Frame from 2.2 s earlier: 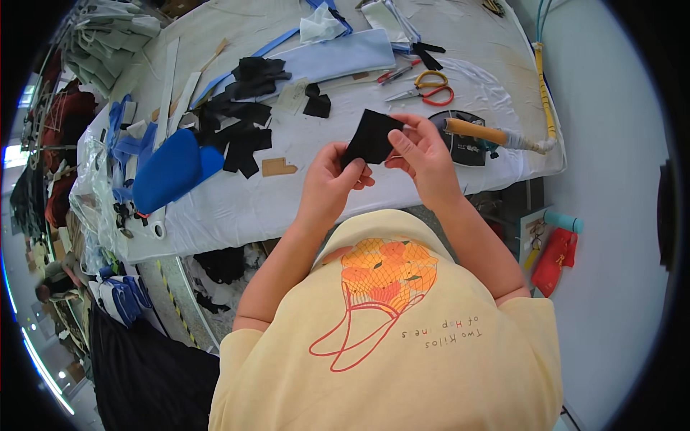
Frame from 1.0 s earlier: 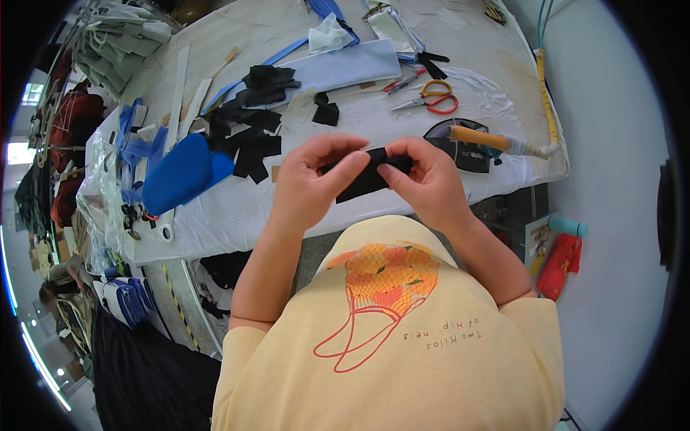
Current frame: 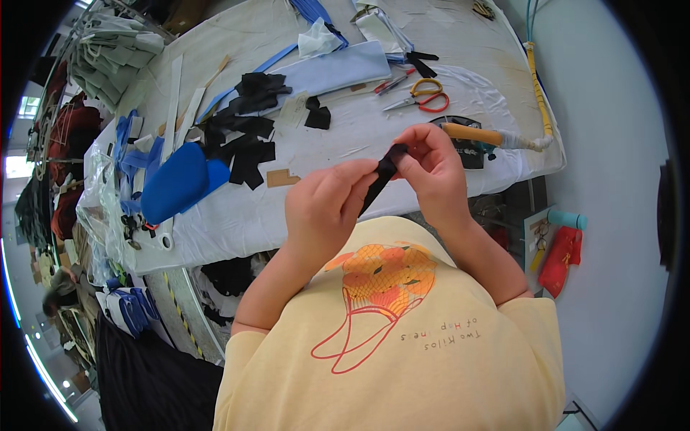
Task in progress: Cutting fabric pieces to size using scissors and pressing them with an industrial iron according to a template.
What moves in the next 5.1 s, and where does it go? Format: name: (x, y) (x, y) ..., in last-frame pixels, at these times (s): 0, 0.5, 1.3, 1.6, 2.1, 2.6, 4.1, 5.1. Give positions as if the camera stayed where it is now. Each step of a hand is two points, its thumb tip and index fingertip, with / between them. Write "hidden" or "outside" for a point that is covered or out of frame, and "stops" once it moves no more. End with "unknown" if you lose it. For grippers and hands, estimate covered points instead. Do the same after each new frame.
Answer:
small black fabric piece: (381, 176) (367, 170) (359, 172) (373, 168) (378, 176) (376, 187) (346, 191) (357, 164)
left hand: (368, 179)/(369, 165) (348, 162)/(344, 146) (375, 186)/(359, 147) (370, 169)/(364, 150) (371, 177)/(373, 168) (365, 172)/(368, 157) (356, 191)/(353, 185) (351, 178)/(357, 167)
right hand: (397, 155)/(397, 137) (398, 160)/(389, 146) (397, 167)/(391, 157) (383, 177)/(384, 165) (391, 169)/(387, 161) (404, 164)/(399, 161) (368, 190)/(370, 193) (379, 169)/(373, 163)

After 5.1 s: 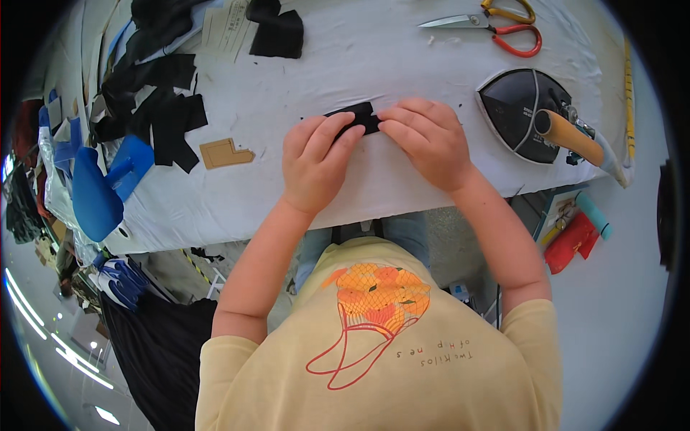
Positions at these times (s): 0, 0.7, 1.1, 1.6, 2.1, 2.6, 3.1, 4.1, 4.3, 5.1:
industrial iron with wooden handle: (532, 116) (532, 116) (532, 116) (482, 121) (435, 122) (494, 122) (504, 124) stops
left hand: (346, 143)/(357, 127) (358, 153)/(377, 125) (357, 151)/(377, 127) (357, 147)/(375, 128) (329, 158)/(342, 142) (334, 137)/(345, 121) (337, 136)/(361, 111) (352, 107)/(345, 104) (352, 108)/(346, 108) (353, 116)/(356, 111)
right hand: (398, 133)/(389, 123) (412, 153)/(401, 139) (461, 152)/(470, 127) (508, 147)/(512, 125) (459, 142)/(456, 133) (513, 141)/(520, 112) (390, 141)/(384, 108) (375, 160)/(369, 126) (374, 171)/(372, 131) (376, 175)/(372, 136)

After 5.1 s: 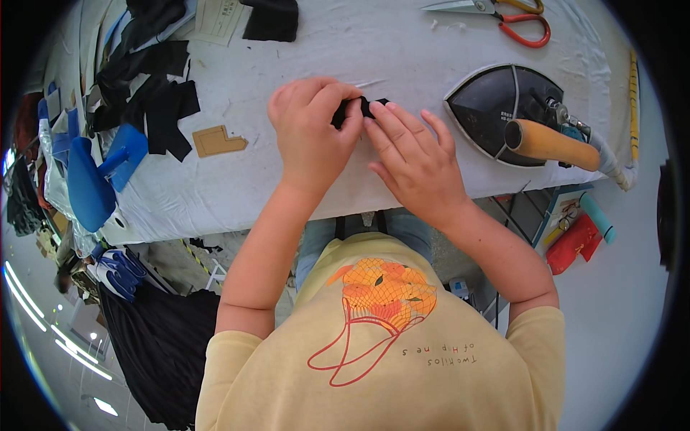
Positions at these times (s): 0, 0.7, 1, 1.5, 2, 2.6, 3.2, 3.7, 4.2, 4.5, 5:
left hand: (351, 103)/(355, 97) (356, 124)/(361, 118) (357, 127)/(363, 118) (357, 130)/(363, 119) (340, 143)/(355, 125) (326, 137)/(327, 129) (331, 149)/(348, 125) (358, 151)/(368, 116) (359, 153)/(369, 121) (361, 152)/(367, 121) (324, 171)/(325, 142)
right hand: (375, 165)/(371, 125) (382, 160)/(380, 132) (391, 150)/(380, 128) (395, 147)/(382, 126) (391, 150)/(376, 131) (395, 148)/(373, 118) (394, 157)/(376, 124) (402, 154)/(387, 131) (408, 142)/(396, 128) (397, 145)/(378, 125) (399, 146)/(372, 117)

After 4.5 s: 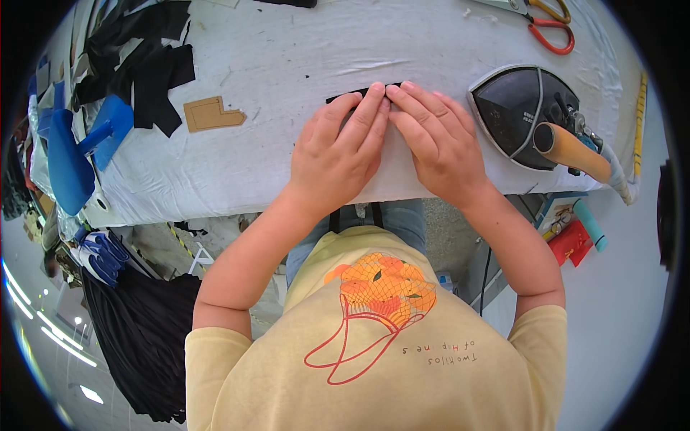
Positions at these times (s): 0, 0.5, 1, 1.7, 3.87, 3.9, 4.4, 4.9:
small black fabric piece: (364, 93) (366, 98) (365, 98) (364, 99) (381, 93) (382, 93) (384, 92) (361, 97)
industrial iron with wooden handle: (533, 117) (533, 117) (533, 117) (533, 117) (533, 117) (533, 117) (532, 120) (452, 96)
left hand: (371, 136)/(383, 104) (328, 155)/(334, 123) (336, 119)/(342, 102) (330, 127)/(339, 113) (365, 134)/(380, 98) (366, 134)/(381, 97) (365, 129)/(381, 96) (344, 141)/(354, 110)
right hand: (412, 133)/(395, 110) (413, 134)/(388, 100) (410, 134)/(387, 102) (413, 137)/(390, 102) (421, 128)/(407, 90) (422, 128)/(408, 90) (549, 147)/(564, 126) (480, 122)/(485, 93)

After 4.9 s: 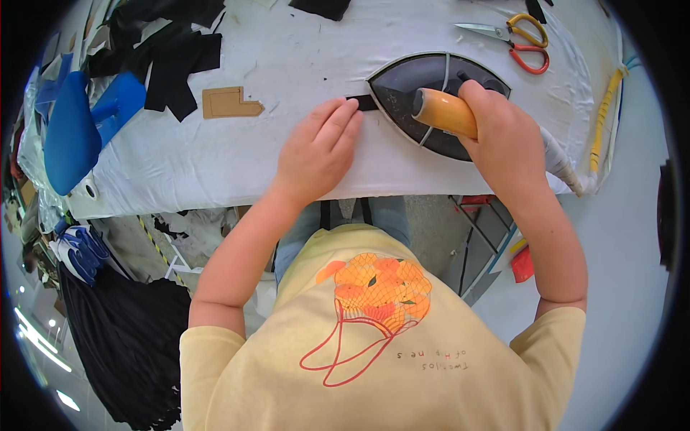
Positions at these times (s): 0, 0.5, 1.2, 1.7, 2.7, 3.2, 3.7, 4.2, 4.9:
small black fabric piece: (364, 102) (353, 104) (353, 104) (353, 104) (398, 188) (412, 269) (424, 326) (415, 364) (419, 403)
industrial iron with wooden handle: (442, 106) (431, 106) (406, 108) (422, 122) (518, 142) stops
left hand: (345, 141)/(357, 114) (330, 144)/(343, 120) (318, 147)/(326, 125) (291, 154)/(297, 139) (360, 197)/(365, 176) (411, 290)/(406, 273) (397, 351)/(390, 389) (389, 391)/outside (381, 413)/outside
right hand: (464, 128)/(469, 103) (457, 128)/(454, 95) (424, 125)/(419, 106) (449, 150)/(441, 136) (403, 196)/(371, 185) (444, 292)/(442, 262) (434, 371)/(456, 372) (412, 384)/(438, 414) outside

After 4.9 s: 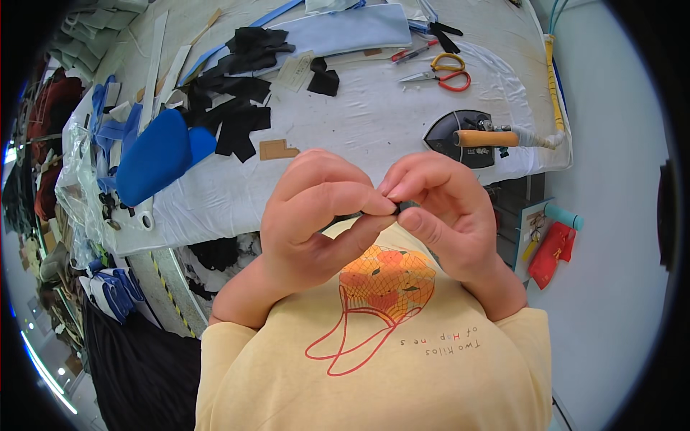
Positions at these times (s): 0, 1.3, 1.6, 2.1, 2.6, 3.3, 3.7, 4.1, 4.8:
small black fabric piece: (403, 207) (387, 206) (386, 202) (382, 205) (375, 197) (372, 168) (367, 157) stops
left hand: (385, 221)/(385, 207) (376, 223)/(371, 208) (375, 215)/(369, 202) (374, 210)/(363, 194) (364, 185)/(368, 176) (365, 140)/(364, 140) (363, 136)/(362, 133) (360, 135)/(359, 131) (362, 153)/(366, 144)
right hand: (399, 219)/(394, 193) (392, 223)/(401, 200) (382, 220)/(385, 196) (387, 211)/(384, 194) (408, 189)/(381, 171) (376, 164)/(370, 164) (378, 169)/(382, 162) (380, 163)/(372, 148) (381, 155)/(378, 143)

